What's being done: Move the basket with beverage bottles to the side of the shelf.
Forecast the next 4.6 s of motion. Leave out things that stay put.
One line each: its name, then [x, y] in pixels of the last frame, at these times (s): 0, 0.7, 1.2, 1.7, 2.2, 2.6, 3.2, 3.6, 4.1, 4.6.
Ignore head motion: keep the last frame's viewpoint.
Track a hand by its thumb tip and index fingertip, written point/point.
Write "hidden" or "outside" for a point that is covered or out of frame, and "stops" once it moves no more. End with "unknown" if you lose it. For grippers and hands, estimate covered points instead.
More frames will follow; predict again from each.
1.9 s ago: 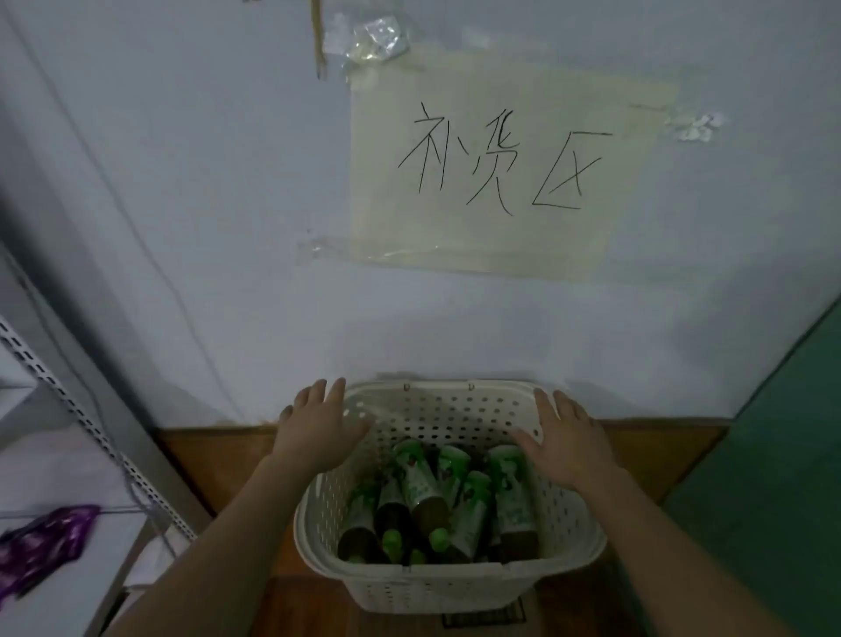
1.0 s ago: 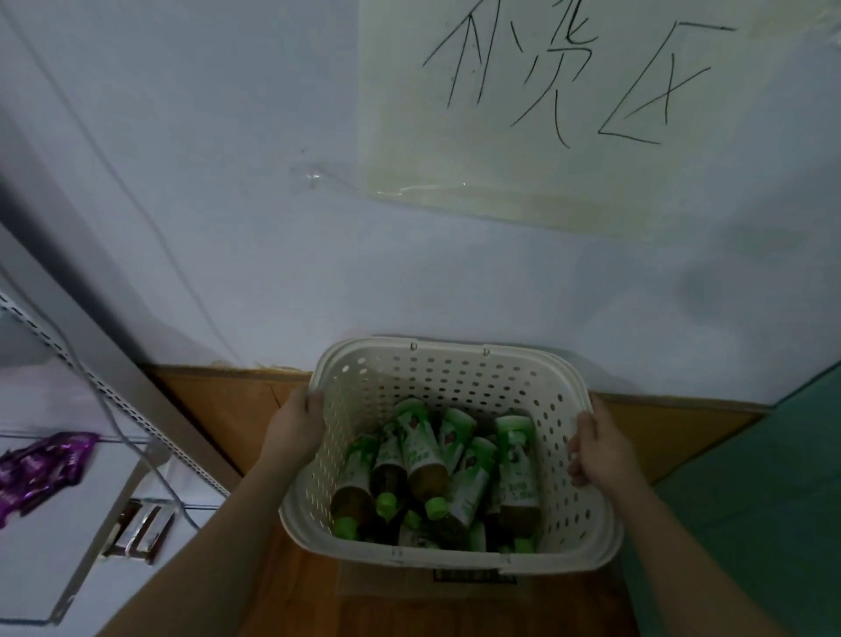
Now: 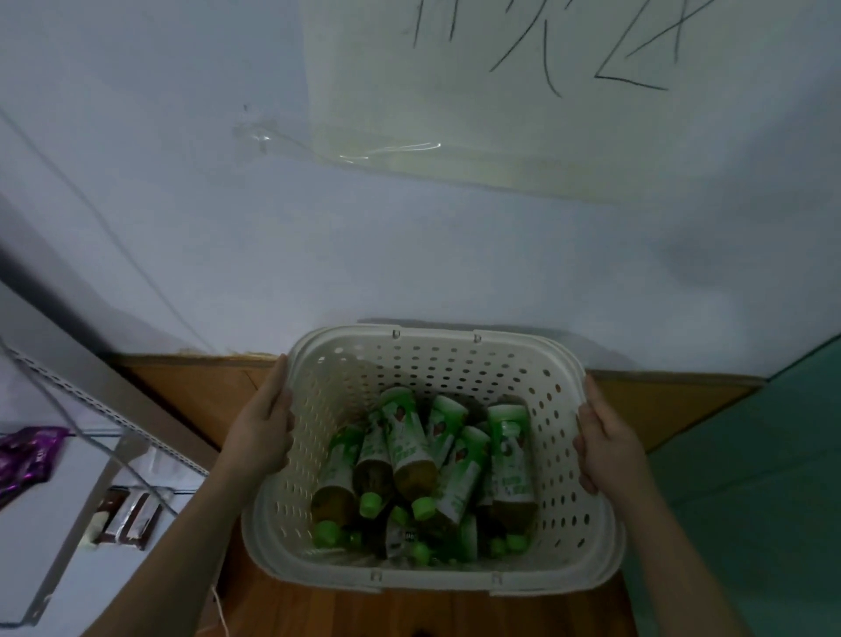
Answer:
white perforated plastic basket: [434, 460] [514, 540] outside outside hidden hidden hidden hidden hidden hidden
left hand: [286, 389]/[286, 354] [366, 377]/[373, 328] [487, 478]/[517, 431] outside unknown
right hand: [589, 407]/[591, 375] [748, 540]/[791, 493] outside unknown

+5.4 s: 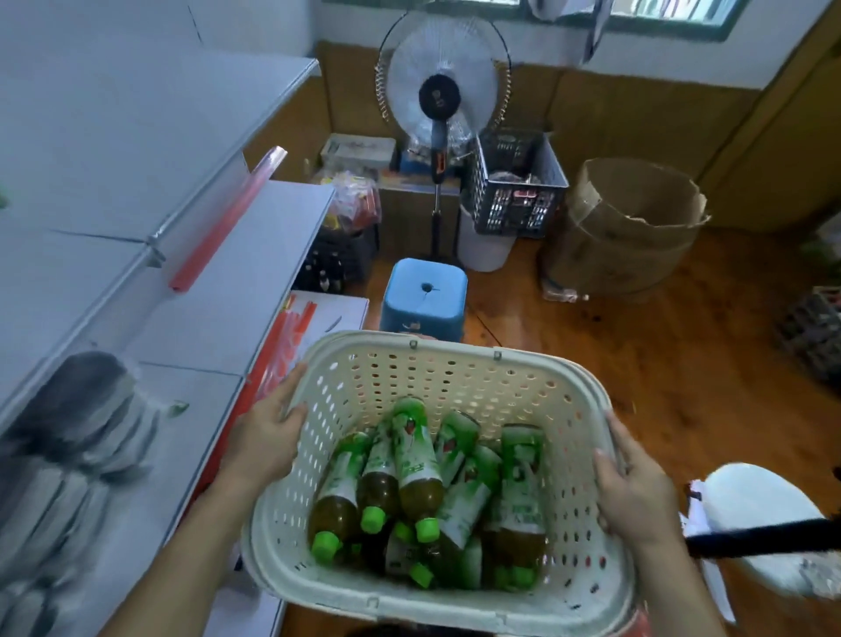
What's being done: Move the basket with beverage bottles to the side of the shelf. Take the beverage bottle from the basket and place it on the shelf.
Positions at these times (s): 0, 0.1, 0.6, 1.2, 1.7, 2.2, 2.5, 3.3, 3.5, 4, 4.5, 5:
white perforated plastic basket: [440, 483] [450, 436] [454, 291] [429, 210] [431, 203] stops
green tea bottle: [380, 475] [380, 475] [380, 475] [380, 475] [380, 475] [380, 475] [380, 475] [380, 475] [402, 247] [402, 210] stops
green tea bottle: [417, 465] [417, 465] [417, 465] [417, 465] [417, 465] [417, 465] [417, 465] [417, 465] [418, 239] [443, 203] [437, 208] [428, 212]
left hand: [304, 402]/[306, 362] [318, 369]/[322, 330] [352, 262]/[351, 234] [356, 197]/[356, 177] [367, 196]/[365, 180] [367, 201]/[364, 182] [374, 200]/[367, 179] [406, 267]/[396, 250] [406, 262]/[397, 248] [405, 202]/[399, 202] [418, 201]/[404, 209] [413, 203]/[400, 207]
right hand: [598, 450]/[606, 411] [590, 412]/[597, 375] [559, 283]/[563, 259] [516, 214]/[523, 200] [502, 210]/[508, 199] [497, 213]/[503, 198] [491, 207]/[505, 196] [414, 266]/[426, 242] [417, 257]/[429, 237] [441, 197]/[452, 204] [428, 190]/[437, 201] [419, 194]/[425, 200]

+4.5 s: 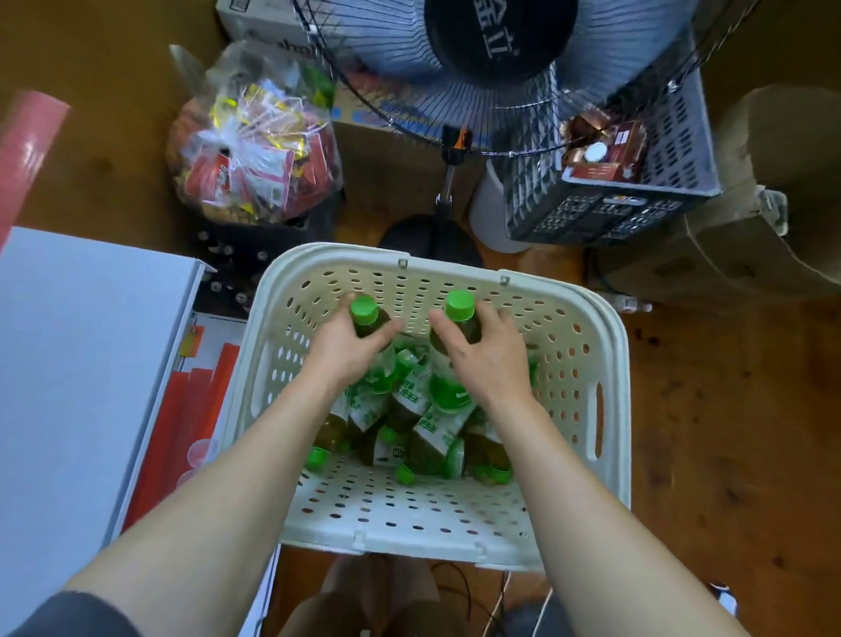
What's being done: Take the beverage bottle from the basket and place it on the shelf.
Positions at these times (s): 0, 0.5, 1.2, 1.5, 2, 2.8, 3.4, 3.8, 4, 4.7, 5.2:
green tea bottle: [374, 347] [375, 349] [362, 330] [246, 322] hidden hidden hidden hidden hidden hidden hidden
green tea bottle: [453, 352] [432, 349] [438, 325] [387, 289] hidden hidden hidden hidden hidden hidden hidden
left hand: [407, 320]/[374, 308] [394, 334]/[365, 303] [372, 258]/[348, 244] [184, 200]/[185, 143] unknown
right hand: [435, 313]/[453, 308] [410, 311]/[423, 290] [435, 257]/[430, 235] [360, 126]/[341, 102] unknown

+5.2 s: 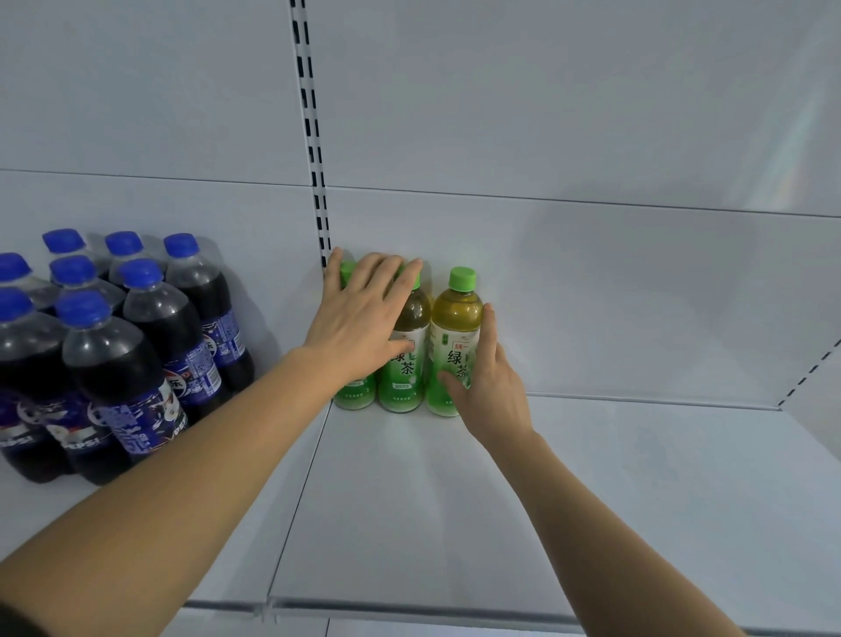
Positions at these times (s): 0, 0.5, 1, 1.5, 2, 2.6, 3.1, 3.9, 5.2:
left hand: [414, 349]/[412, 260] [421, 341]/[415, 255] [545, 428]/[537, 356] outside outside outside outside outside outside
right hand: [444, 375]/[491, 309] [448, 376]/[499, 313] [560, 456]/[609, 408] outside outside outside outside outside outside

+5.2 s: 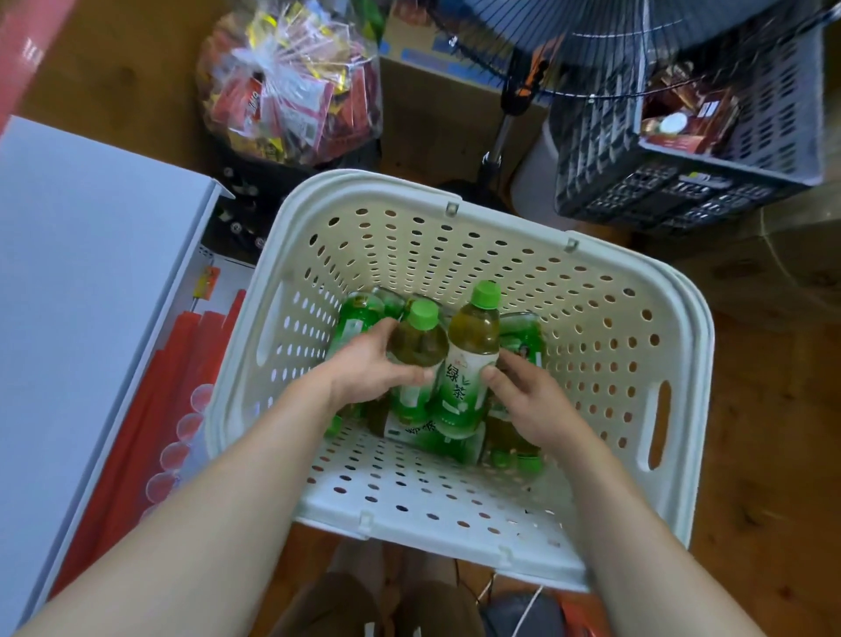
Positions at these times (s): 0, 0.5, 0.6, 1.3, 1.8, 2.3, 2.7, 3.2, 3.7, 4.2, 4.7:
green tea bottle: [415, 364] [427, 372] [424, 374] [391, 411] hidden hidden hidden hidden hidden hidden hidden
green tea bottle: [468, 361] [478, 335] [477, 338] [491, 356] hidden hidden hidden hidden hidden hidden hidden
left hand: [435, 383]/[414, 344] [447, 328]/[427, 330] [452, 333]/[427, 327] [421, 314]/[371, 279] unknown
right hand: [483, 368]/[482, 351] [486, 325]/[489, 302] [480, 329]/[487, 304] [502, 318]/[478, 295] unknown

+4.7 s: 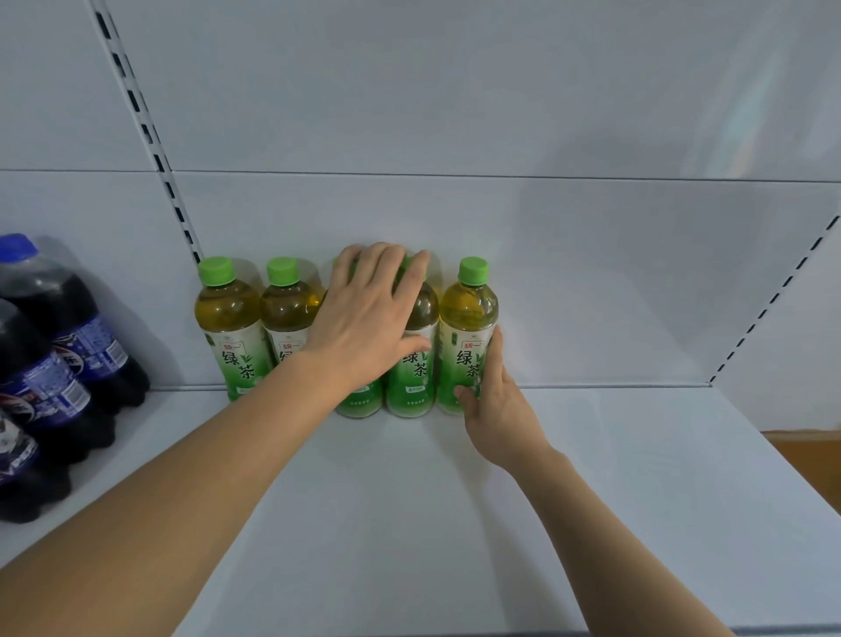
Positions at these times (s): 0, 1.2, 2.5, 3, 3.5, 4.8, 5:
green tea bottle: [413, 341] [356, 363] hidden hidden hidden hidden hidden
green tea bottle: [465, 338] [413, 357] hidden hidden hidden hidden hidden
left hand: [429, 346]/[415, 253] outside/[731, 541] outside outside outside outside outside
right hand: [463, 390]/[497, 329] outside outside outside outside outside outside

